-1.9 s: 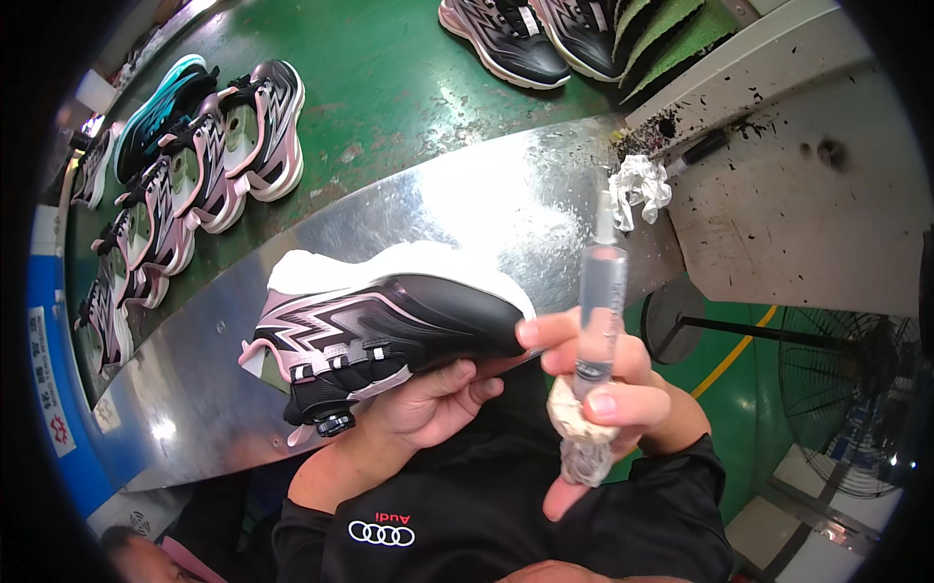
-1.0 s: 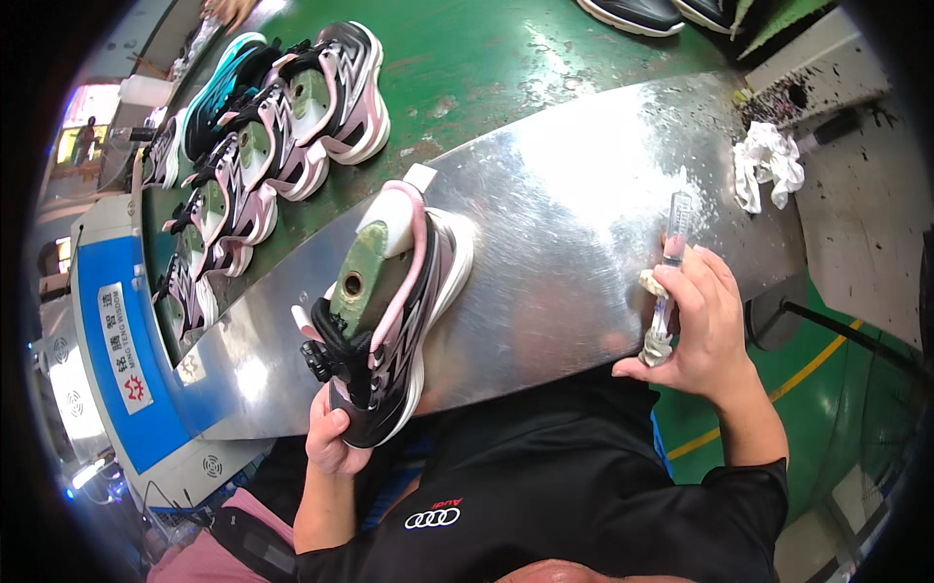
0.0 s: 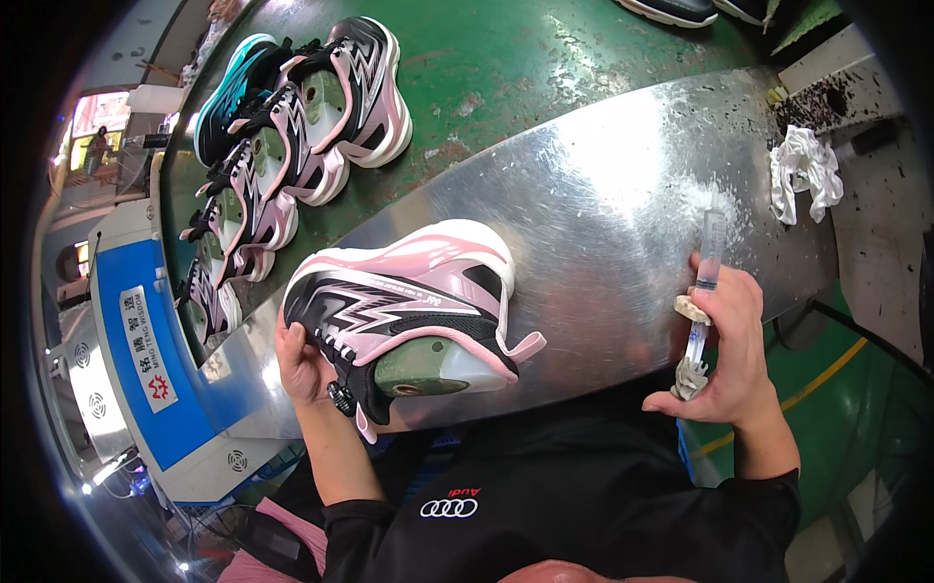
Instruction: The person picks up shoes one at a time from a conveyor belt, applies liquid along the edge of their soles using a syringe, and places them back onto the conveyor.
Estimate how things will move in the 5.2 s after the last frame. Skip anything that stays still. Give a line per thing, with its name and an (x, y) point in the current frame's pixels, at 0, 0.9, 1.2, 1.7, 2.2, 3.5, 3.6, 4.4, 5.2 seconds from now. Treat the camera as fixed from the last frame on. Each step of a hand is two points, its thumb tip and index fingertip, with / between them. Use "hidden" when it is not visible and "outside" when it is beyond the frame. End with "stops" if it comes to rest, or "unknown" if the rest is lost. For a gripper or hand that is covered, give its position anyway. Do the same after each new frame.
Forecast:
clear plastic syringe: (703, 291) (682, 338) (716, 300) (659, 385) (610, 370) (774, 338) (707, 311) (716, 279) (715, 284)
black and pink sneaker: (406, 318) (370, 286) (403, 284) (409, 311) (412, 318) (431, 277) (379, 310) outside outside
black and pink sneaker: (360, 90) (360, 90) (360, 90) (360, 90) (360, 90) (360, 90) (360, 90) (360, 90) (425, 142)
left hand: (297, 325)/(304, 285) (255, 253)/(314, 215) (289, 244)/(325, 215) (280, 256)/(311, 231) (283, 264)/(311, 237) (344, 286)/(392, 255) (362, 298)/(407, 266) (569, 74)/(578, 81) (397, 187)/(353, 116)
right hand: (645, 403)/(697, 298) (632, 440)/(681, 298) (674, 413)/(722, 271) (814, 491)/(693, 388) (791, 442)/(638, 365) (678, 483)/(724, 286) (653, 451)/(708, 276) (659, 349)/(716, 243) (663, 356)/(715, 252)

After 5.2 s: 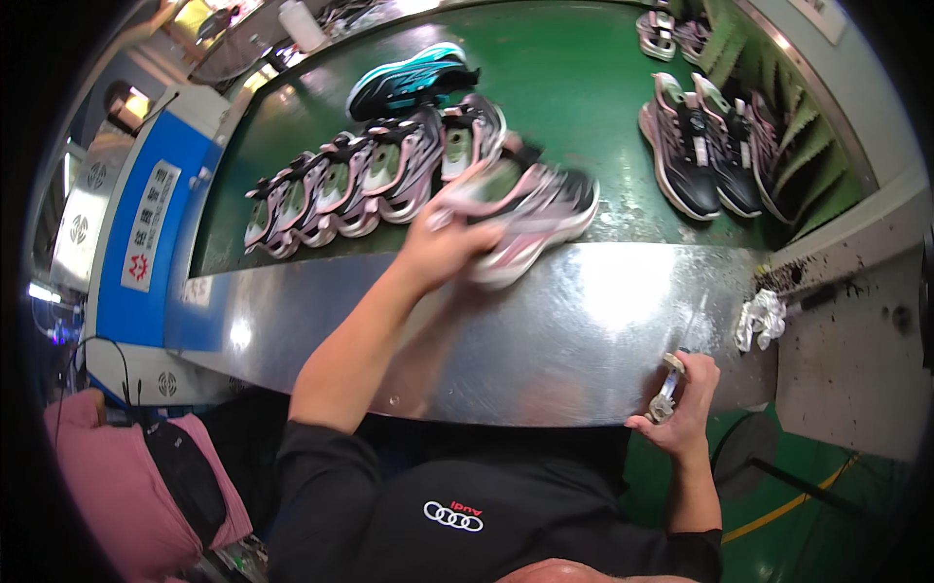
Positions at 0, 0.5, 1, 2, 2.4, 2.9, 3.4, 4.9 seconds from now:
clear plastic syringe: (671, 376) (688, 383) (676, 393) (528, 357) (547, 356) (559, 358) (554, 393) (534, 400)
black and pink sneaker: (518, 216) (491, 309) (482, 308) (458, 355) (446, 342) (425, 308) (435, 311) (396, 338)
left hand: (501, 234)/(483, 171) (441, 264)/(442, 229) (463, 243)/(484, 210) (433, 359)/(440, 275) (425, 345)/(431, 261) (388, 277)/(456, 240) (377, 245)/(422, 224) (304, 300)/(334, 292)
right hand: (621, 421)/(677, 355) (649, 459)/(694, 373) (680, 504)/(680, 377) (724, 460)/(536, 352) (723, 479)/(547, 355) (690, 467)/(565, 352) (659, 496)/(556, 392) (576, 515)/(533, 403)

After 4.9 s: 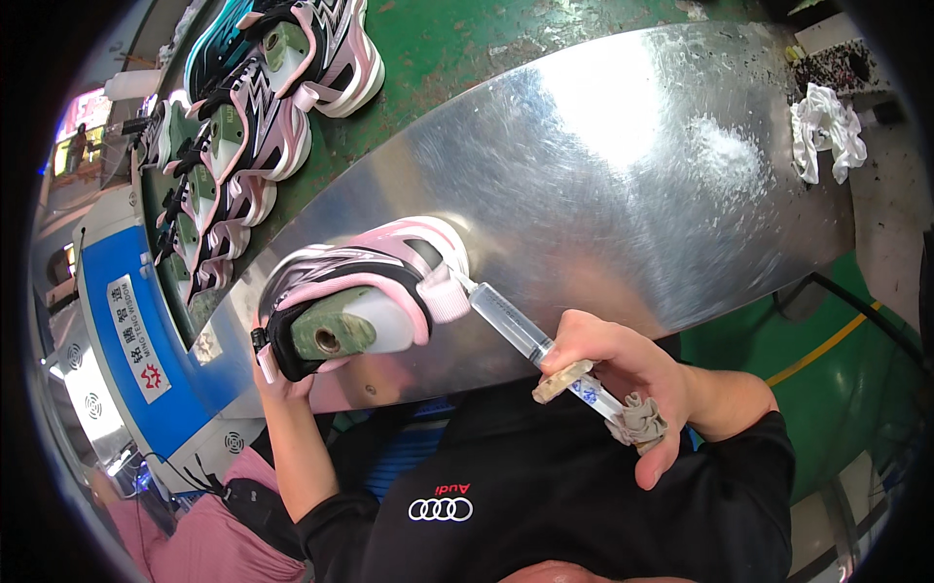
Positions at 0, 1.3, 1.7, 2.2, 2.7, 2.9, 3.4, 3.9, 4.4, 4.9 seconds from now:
clear plastic syringe: (543, 350) (577, 479) (674, 516) (660, 499) (646, 446) (642, 437) (730, 327) (693, 270) (685, 267) (666, 213)
black and pink sneaker: (362, 299) (415, 332) (459, 305) (481, 277) (473, 250) (466, 241) (428, 315) outside stops
black and pink sneaker: (321, 51) (321, 51) (321, 51) (321, 51) (321, 51) (321, 51) (321, 51) (321, 51) (340, 20) (355, 205)
left hand: (250, 321)/(277, 288) (463, 451)/(492, 375) (534, 405)/(562, 327) (558, 351)/(574, 259) (544, 349)/(588, 288) (535, 350)/(586, 289) (458, 449)/(512, 366) (526, 53)/(535, 38) (357, 43)/(287, 19) (315, 289)/(232, 255)
right hand: (643, 501)/(541, 358) outside/(577, 483) outside/(665, 555) outside/(634, 547) (597, 520)/(605, 484) (596, 510)/(602, 476) (641, 432)/(710, 356) (634, 340)/(699, 228) (628, 347)/(685, 228) (609, 324)/(662, 208)

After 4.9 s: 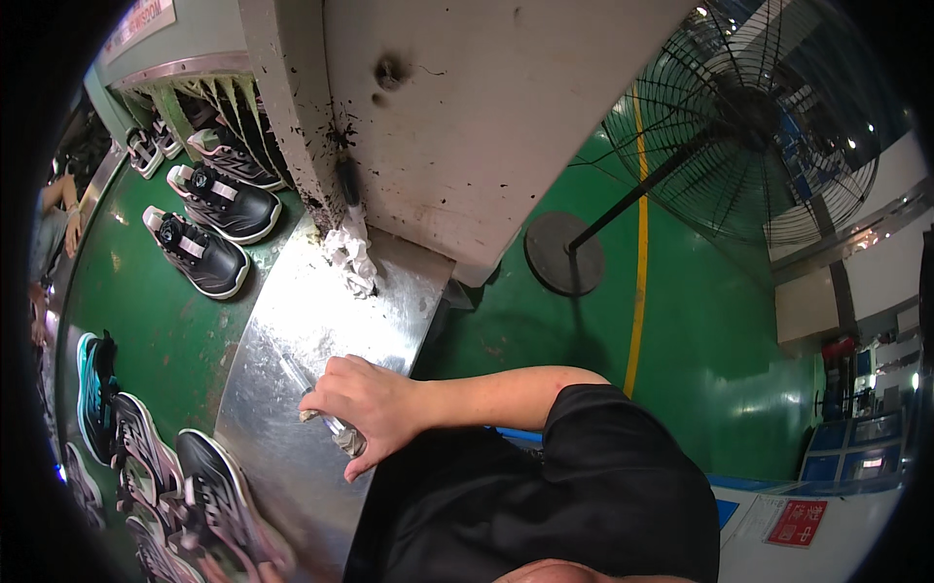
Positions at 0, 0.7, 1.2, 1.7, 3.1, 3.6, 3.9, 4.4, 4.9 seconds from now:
clear plastic syringe: (318, 405) (362, 412) (244, 504) (227, 530) (294, 512) (342, 524) (356, 523) (356, 512) (345, 517)
black and pink sneaker: (226, 503) (249, 488) (229, 557) (229, 569) (226, 540) (241, 529) (253, 526) (272, 538) (294, 552)
left hand: (240, 556)/(189, 555) (186, 456)/(182, 435) (232, 550)/(193, 506) (250, 562)/(197, 521) (191, 544)/(185, 494) (184, 526)/(188, 491) (183, 523)/(186, 494) (196, 543)/(201, 520) outside
right hand: (355, 474)/(308, 409) (400, 476)/(347, 393) (312, 532)/(228, 509) (241, 552)/(206, 543) (371, 536)/(286, 511) (430, 548)/(334, 528) (451, 544)/(350, 527) (454, 532)/(356, 515) (437, 553)/(340, 522)

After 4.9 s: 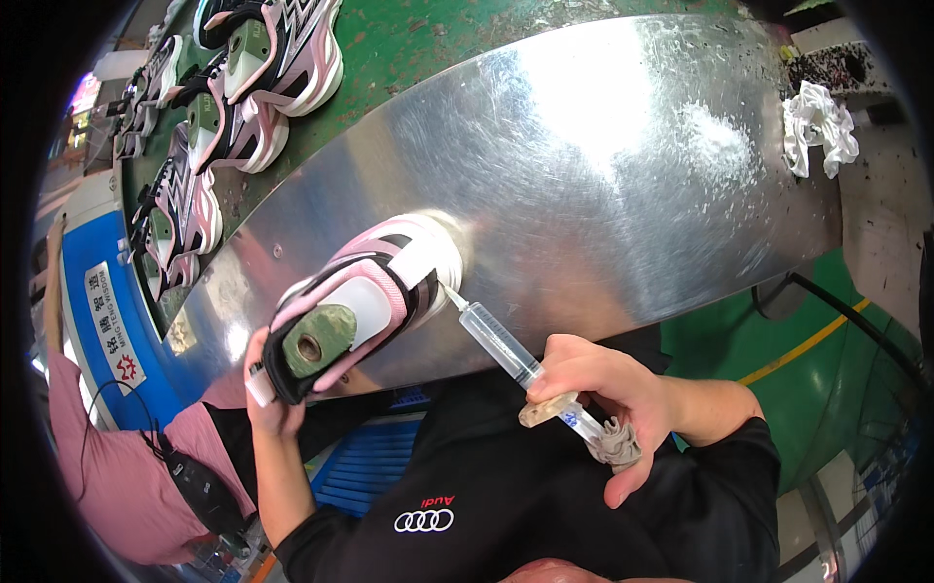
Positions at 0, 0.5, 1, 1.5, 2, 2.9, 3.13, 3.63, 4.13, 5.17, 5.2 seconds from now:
clear plastic syringe: (531, 373) (524, 397) (609, 492) (691, 508) (666, 478) (649, 440) (650, 441) (703, 477) (743, 258) (725, 312) (730, 332)
black and pink sneaker: (358, 306) (374, 340) (384, 360) (423, 367) (422, 352) (400, 315) (401, 316) (401, 324) (345, 327) (360, 262) (357, 263)
left hand: (261, 353)/(274, 323) (379, 448)/(383, 366) (471, 444)/(507, 372) (544, 381)/(567, 329) (555, 358)/(592, 288) (551, 334)/(603, 274) (553, 327)/(606, 266) (545, 321)/(588, 262) (324, 428)/(325, 364) (218, 212)/(260, 166) (218, 213)/(258, 167)
right hand: (605, 509)/(530, 388) (583, 540)/(517, 414) outside/(590, 516) outside/(671, 558) outside/(634, 525) (597, 517)/(616, 488) (601, 515)/(622, 486) (635, 558)/(684, 516) (701, 340)/(735, 244) (696, 475)/(725, 320) (711, 500)/(731, 329)

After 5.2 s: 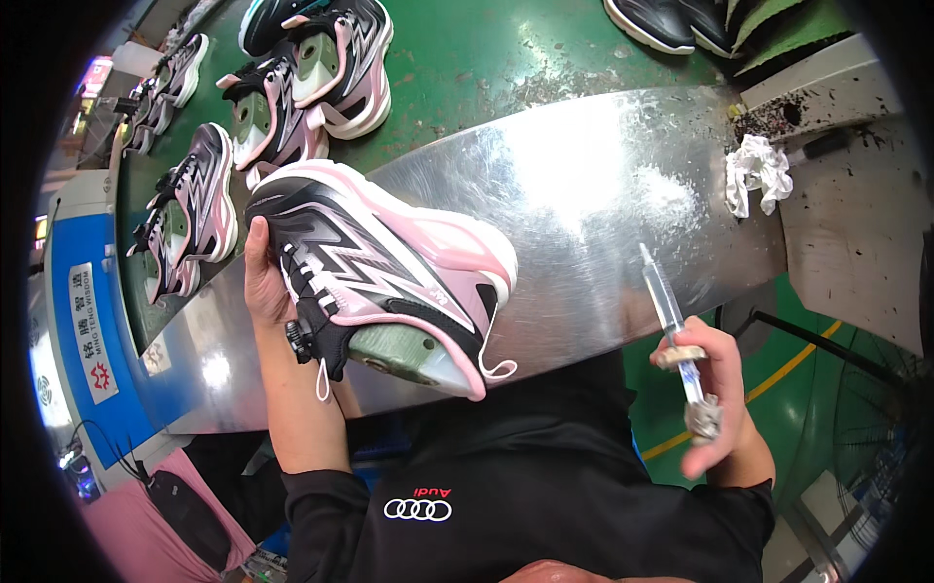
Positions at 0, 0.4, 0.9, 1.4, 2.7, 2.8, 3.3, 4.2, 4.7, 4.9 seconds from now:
clear plastic syringe: (676, 335) (612, 360) (585, 342) (599, 353) (666, 262) (667, 256) (657, 260) (691, 295) (676, 333) (655, 349)
black and pink sneaker: (379, 277) (383, 286) (379, 285) (380, 287) outside stops
black and pink sneaker: (341, 67) (341, 67) (341, 67) (341, 67) (341, 67) (341, 67) (359, 47) (398, 268) (351, 312) (333, 332)
left hand: (252, 219)/(293, 188) (256, 228)/(285, 201) (254, 233)/(284, 205) (253, 232)/(283, 204) (501, 82)/(527, 91) (484, 104)/(495, 102) (389, 69)/(328, 35) (316, 194)/(328, 187) (277, 264)/(302, 168) (261, 307)/(295, 204)
right hand: (680, 480)/(676, 332) (776, 444)/(638, 355) (747, 403)/(614, 343) (745, 443)/(606, 349) (612, 356)/(665, 250) (612, 358)/(666, 249) (607, 362)/(656, 255) (660, 391)/(702, 263) (718, 498)/(684, 307) (805, 514)/(677, 343)

